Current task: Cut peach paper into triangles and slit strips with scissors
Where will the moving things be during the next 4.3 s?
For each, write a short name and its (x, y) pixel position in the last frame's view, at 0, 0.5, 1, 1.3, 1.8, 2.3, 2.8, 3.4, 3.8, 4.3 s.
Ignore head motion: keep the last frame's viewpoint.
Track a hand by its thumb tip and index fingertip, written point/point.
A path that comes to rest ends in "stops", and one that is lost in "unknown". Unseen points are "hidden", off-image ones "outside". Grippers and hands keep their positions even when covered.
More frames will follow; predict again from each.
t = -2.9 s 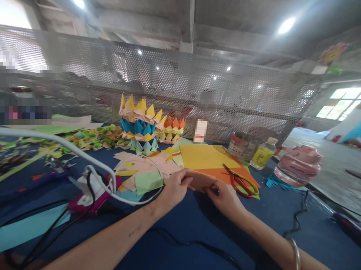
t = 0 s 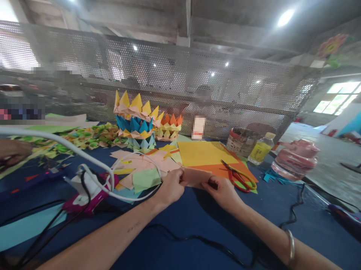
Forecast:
stack of peach paper squares: (197, 178) (197, 178) (194, 183) (192, 177) (188, 173) (183, 166) stops
red-handled scissors: (236, 175) (236, 175) (236, 175) (236, 175) (236, 176) (218, 174) (219, 185) (218, 188) stops
left hand: (185, 183)/(190, 179) (186, 184)/(191, 179) (203, 182)/(201, 178) (198, 176)/(195, 176) (197, 172)/(193, 173) (191, 165)/(188, 160) (191, 162)/(190, 155) (191, 162)/(192, 155) (193, 164)/(192, 154) (193, 165)/(193, 156)
right hand: (203, 183)/(201, 185) (203, 182)/(203, 188) (200, 188)/(201, 192) (201, 184)/(205, 190) (239, 176)/(237, 173) (210, 177)/(208, 171) (208, 181)/(213, 190) (205, 186)/(211, 190) (203, 187)/(212, 192) (203, 185)/(212, 195)

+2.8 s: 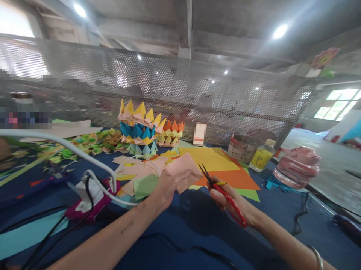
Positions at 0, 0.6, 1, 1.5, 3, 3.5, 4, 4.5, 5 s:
stack of peach paper squares: (184, 172) (185, 172) (185, 173) (185, 174) (189, 178) (190, 180) (190, 182) (192, 185) (192, 185)
red-handled scissors: (221, 193) (219, 196) (220, 198) (219, 198) (219, 201) stops
left hand: (193, 169)/(191, 162) (192, 169)/(193, 162) (194, 170)/(193, 161) (195, 172)/(194, 162) (199, 177)/(199, 169) (199, 180)/(198, 170) (200, 181)/(201, 172) (204, 183)/(204, 173) (206, 184)/(204, 174)
right hand: (209, 188)/(214, 197) (206, 193)/(212, 198) (204, 194)/(214, 199) (204, 193)/(214, 203) (204, 196)/(218, 208) (205, 193)/(216, 207) (205, 195)/(213, 209) (205, 195)/(214, 209) (207, 192)/(216, 207)

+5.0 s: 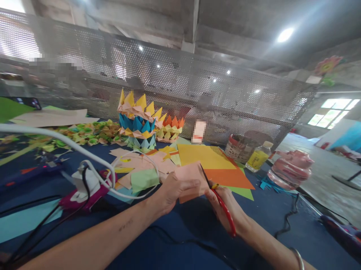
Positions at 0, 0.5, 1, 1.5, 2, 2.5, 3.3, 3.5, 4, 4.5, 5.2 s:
stack of peach paper squares: (191, 181) (191, 183) (192, 185) (193, 188) (194, 203) (195, 183) (192, 182) (187, 171) (183, 164) (185, 166) (186, 168)
red-handled scissors: (219, 199) (218, 198) (218, 198) (219, 199) (225, 190) (223, 188) (221, 192) (220, 189) (220, 192) (219, 195) (218, 198)
left hand: (205, 181)/(203, 171) (205, 183)/(204, 171) (205, 187)/(206, 172) (206, 188)/(206, 173) (203, 210)/(212, 198) (200, 183)/(198, 178) (203, 184)/(201, 171) (197, 173)/(194, 167) (193, 165)/(190, 160) (195, 167)/(192, 158) (196, 169)/(193, 162)
right hand: (205, 189)/(212, 204) (204, 189)/(214, 207) (205, 189)/(216, 204) (205, 187)/(213, 203) (205, 188)/(211, 196) (206, 182)/(213, 193) (202, 186)/(208, 195) (207, 180)/(214, 202) unknown

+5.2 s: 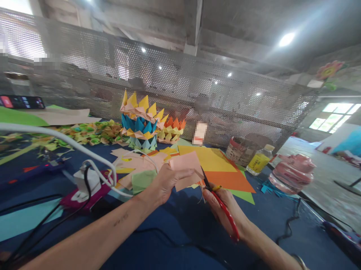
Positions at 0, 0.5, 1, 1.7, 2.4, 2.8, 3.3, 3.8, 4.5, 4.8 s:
stack of peach paper squares: (187, 170) (187, 171) (188, 174) (190, 177) (191, 181) (192, 181) (191, 183) (194, 188) stops
left hand: (197, 171)/(194, 164) (198, 172)/(195, 164) (198, 174)/(196, 167) (200, 177)/(198, 167) (202, 182)/(200, 171) (203, 184)/(200, 173) (202, 183)/(200, 172) (206, 188)/(205, 174) (206, 187)/(202, 175) (205, 188)/(203, 177)

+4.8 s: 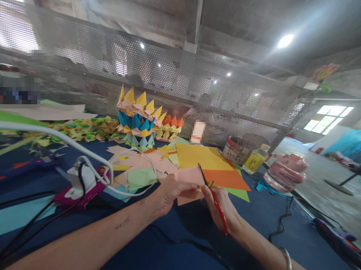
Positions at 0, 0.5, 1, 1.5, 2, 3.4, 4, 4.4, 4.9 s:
stack of peach paper squares: (190, 186) (189, 186) (184, 174) (187, 179) (190, 213) (184, 171) (182, 167) stops
red-handled scissors: (214, 198) (214, 199) (219, 198) (228, 187) (221, 197) (215, 191) (216, 197) stops
left hand: (202, 185)/(200, 175) (201, 187)/(200, 177) (195, 174)/(192, 170) (197, 181)/(197, 173) (197, 219)/(205, 209) (195, 172)/(192, 166) (192, 166)/(189, 161) (194, 169)/(190, 164) (193, 169)/(190, 164)
right hand: (202, 184)/(213, 204) (200, 186)/(211, 203) (201, 184)/(213, 210) (211, 175)/(223, 192) (202, 203)/(208, 205) (202, 180)/(204, 197) (199, 187)/(209, 209) (198, 189)/(208, 209) (198, 189)/(207, 206)

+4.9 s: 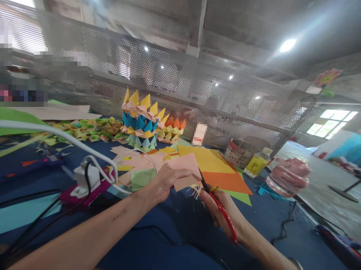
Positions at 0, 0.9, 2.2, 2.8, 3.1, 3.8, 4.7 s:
stack of peach paper squares: (184, 171) (184, 171) (188, 177) (190, 182) (189, 183) (192, 189) (189, 189)
left hand: (195, 172)/(192, 166) (194, 171)/(192, 165) (198, 179)/(198, 170) (202, 184)/(202, 175) (201, 185)/(202, 177) (205, 189)/(203, 176) (200, 191)/(201, 183)

